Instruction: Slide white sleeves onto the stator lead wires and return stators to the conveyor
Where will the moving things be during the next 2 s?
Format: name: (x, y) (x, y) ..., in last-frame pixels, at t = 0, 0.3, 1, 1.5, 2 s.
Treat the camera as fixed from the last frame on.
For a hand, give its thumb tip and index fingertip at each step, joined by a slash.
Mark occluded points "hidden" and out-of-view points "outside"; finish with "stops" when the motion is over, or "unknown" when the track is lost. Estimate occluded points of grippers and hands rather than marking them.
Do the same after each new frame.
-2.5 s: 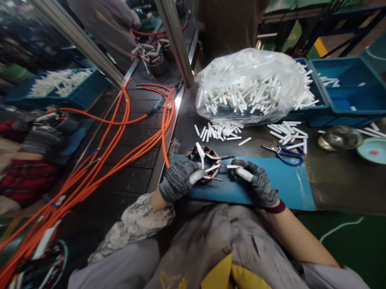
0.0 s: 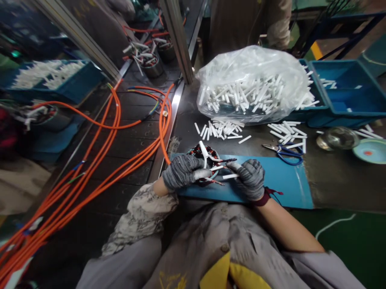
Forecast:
white sleeve: (230, 177) (275, 164) (233, 188) (228, 186) (231, 185)
left hand: (210, 171)/(206, 172) (205, 170)/(202, 164) (204, 186)/(205, 178) (201, 183)/(205, 178) (201, 182)/(204, 177)
right hand: (231, 167)/(227, 163) (258, 155)/(260, 149) (231, 189)/(227, 183) (236, 192)/(228, 187) (231, 186)/(228, 182)

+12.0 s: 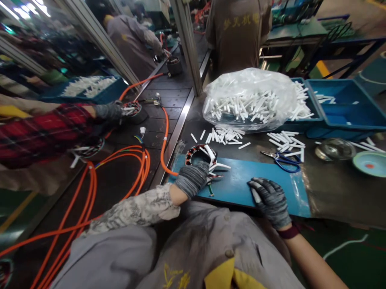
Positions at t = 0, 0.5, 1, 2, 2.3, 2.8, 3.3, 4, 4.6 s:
stator with orange cable: (198, 161) (199, 162) (194, 162) (192, 160) (192, 159) (191, 159) (189, 161) (193, 159) (193, 159)
white sleeve: hidden hidden hidden (217, 132) (236, 163) (218, 176) (224, 173) (232, 170) (224, 172)
left hand: (212, 173)/(208, 166) (199, 176)/(200, 167) (202, 175)/(206, 169) (204, 176)/(206, 167) stops
right hand: (254, 188)/(250, 183) (222, 172)/(220, 163) (215, 157)/(213, 153) (216, 137)/(216, 133) (231, 164)/(234, 158) (219, 178)/(215, 178) unknown

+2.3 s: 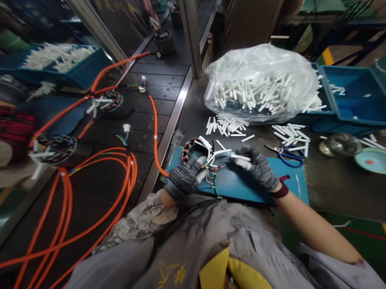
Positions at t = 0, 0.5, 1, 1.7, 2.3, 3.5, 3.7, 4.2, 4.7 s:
stator with orange cable: (197, 156) (196, 156) (192, 159) (198, 156) (197, 156) (175, 149) (150, 144) (103, 142) (103, 142)
white sleeve: (241, 157) (221, 171) (227, 168) (235, 164) (227, 167) (203, 163) (174, 147) hidden hidden
left hand: (205, 168)/(205, 158) (204, 170)/(205, 158) (204, 168)/(206, 160) (206, 169)/(207, 160) (207, 169)/(206, 159) (192, 166)/(185, 161) (163, 158)/(158, 149) (148, 148)/(147, 137) (222, 161)/(224, 155)
right hand: (236, 159)/(238, 152) (223, 174)/(217, 173) unknown

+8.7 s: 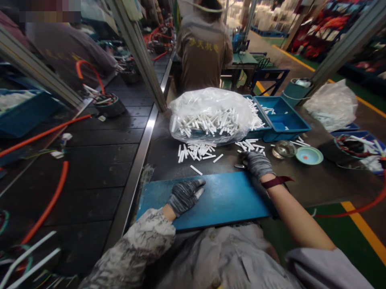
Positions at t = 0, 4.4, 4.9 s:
stator with orange cable: (110, 104) (95, 117) (101, 162)
left hand: (202, 188)/(204, 182) (117, 129)/(110, 124) (118, 169)/(112, 160)

